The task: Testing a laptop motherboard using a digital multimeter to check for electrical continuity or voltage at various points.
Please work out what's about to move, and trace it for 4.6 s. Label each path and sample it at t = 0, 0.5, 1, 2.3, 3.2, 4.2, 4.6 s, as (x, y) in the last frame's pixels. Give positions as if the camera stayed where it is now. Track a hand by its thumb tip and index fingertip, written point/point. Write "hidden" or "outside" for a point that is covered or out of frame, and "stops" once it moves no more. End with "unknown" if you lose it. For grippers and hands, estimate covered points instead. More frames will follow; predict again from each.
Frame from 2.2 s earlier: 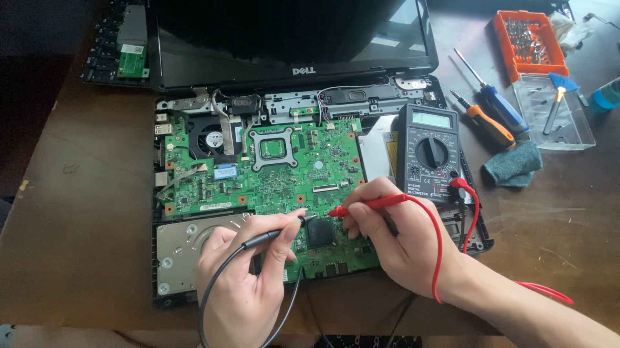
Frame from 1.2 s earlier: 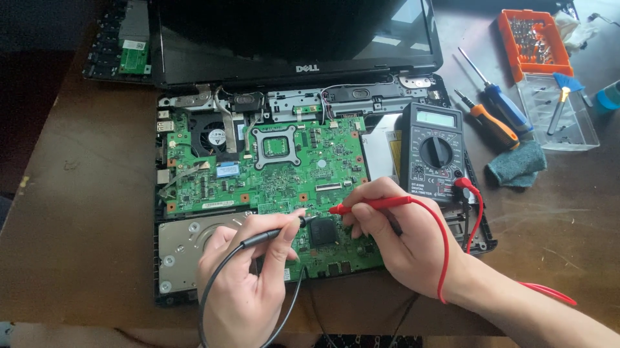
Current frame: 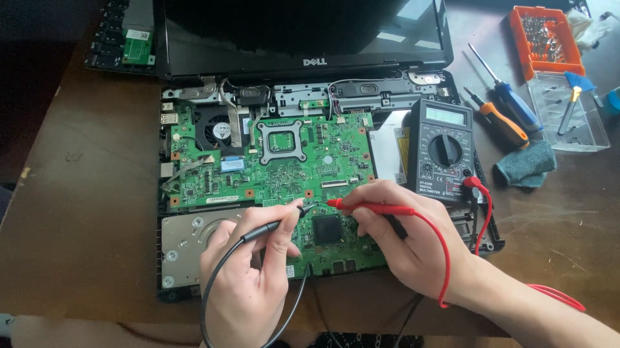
black test probe with lead: (272, 225) (278, 228) stops

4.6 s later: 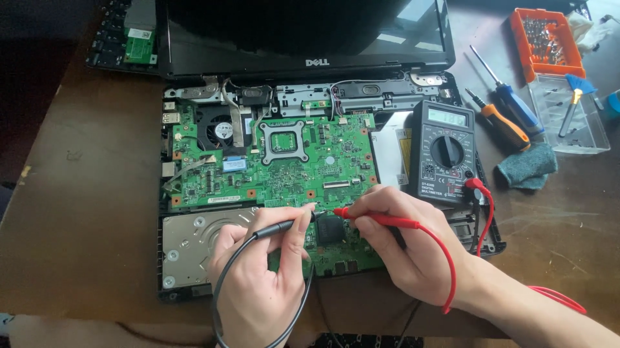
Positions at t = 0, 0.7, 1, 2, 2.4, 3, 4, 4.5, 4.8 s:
red test probe with lead: (379, 218) (379, 220) (378, 220) (376, 225) (376, 230) (343, 233) (314, 143) (305, 153) (305, 148)
black test probe with lead: (284, 225) (283, 227) (283, 227) (287, 230) (285, 248) (172, 189) (206, 149) (202, 144) (204, 142)
left hand: (302, 219)/(309, 214) (302, 219)/(309, 214) (302, 219)/(309, 213) (308, 221)/(313, 213) (309, 233)/(312, 223) (209, 192)/(217, 182) (227, 146)/(228, 160) (228, 136)/(226, 165) (226, 132)/(225, 166)
right hand: (364, 221)/(356, 217) (364, 222)/(352, 217) (363, 222)/(354, 216) (361, 228)/(353, 220) (359, 228)/(353, 222) (315, 232)/(325, 230) (299, 132)/(293, 156) (292, 153)/(298, 164) (291, 146)/(296, 160)

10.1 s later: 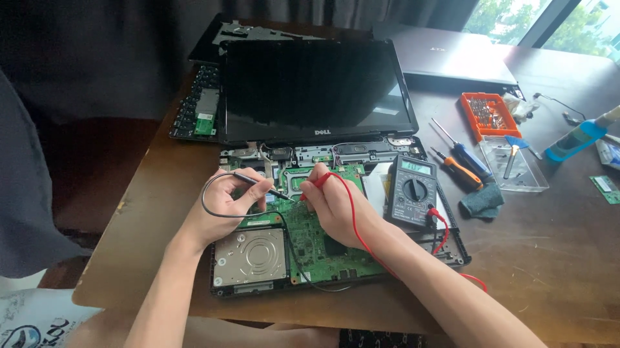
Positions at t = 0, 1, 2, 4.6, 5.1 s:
red test probe with lead: (316, 185) (317, 185) (315, 189) hidden (205, 327)
black test probe with lead: (261, 186) (259, 185) (260, 187) hidden (179, 331)

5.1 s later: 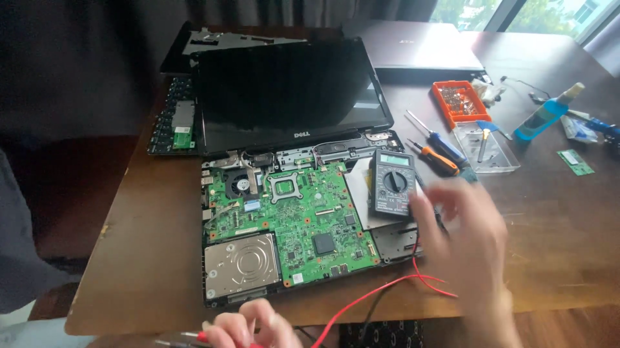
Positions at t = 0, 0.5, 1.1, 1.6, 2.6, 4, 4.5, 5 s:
black digital multimeter: (393, 184) (392, 183) (399, 246) (352, 320) outside (328, 340) (320, 344) (313, 344)
red test probe with lead: (205, 337) (287, 329) (341, 291) (328, 329) outside hidden hidden hidden
black test probe with lead: (179, 344) (272, 330) (334, 296) (287, 326) outside hidden hidden hidden
left hand: (211, 328)/(247, 341) (310, 326)/(294, 347) (396, 320)/(368, 265) (333, 337)/(324, 341) outside unknown
right hand: (409, 203)/(423, 207) (393, 176)/(415, 188) (407, 255)/(415, 260) (377, 333)/(389, 322) outside/(364, 347) outside (331, 343)/outside (328, 334)/outside

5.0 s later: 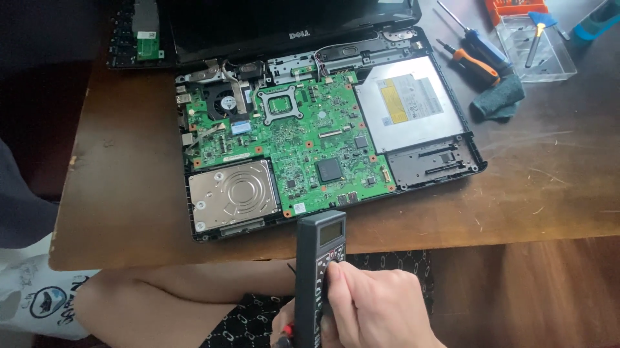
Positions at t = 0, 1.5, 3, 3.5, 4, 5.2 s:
black digital multimeter: (320, 282) (380, 252) (263, 297) (299, 333) (338, 272) (317, 301)
right hand: (337, 272)/(348, 299) (400, 249)/(387, 213) (349, 318)/(361, 315) (384, 315)/(422, 327) unknown

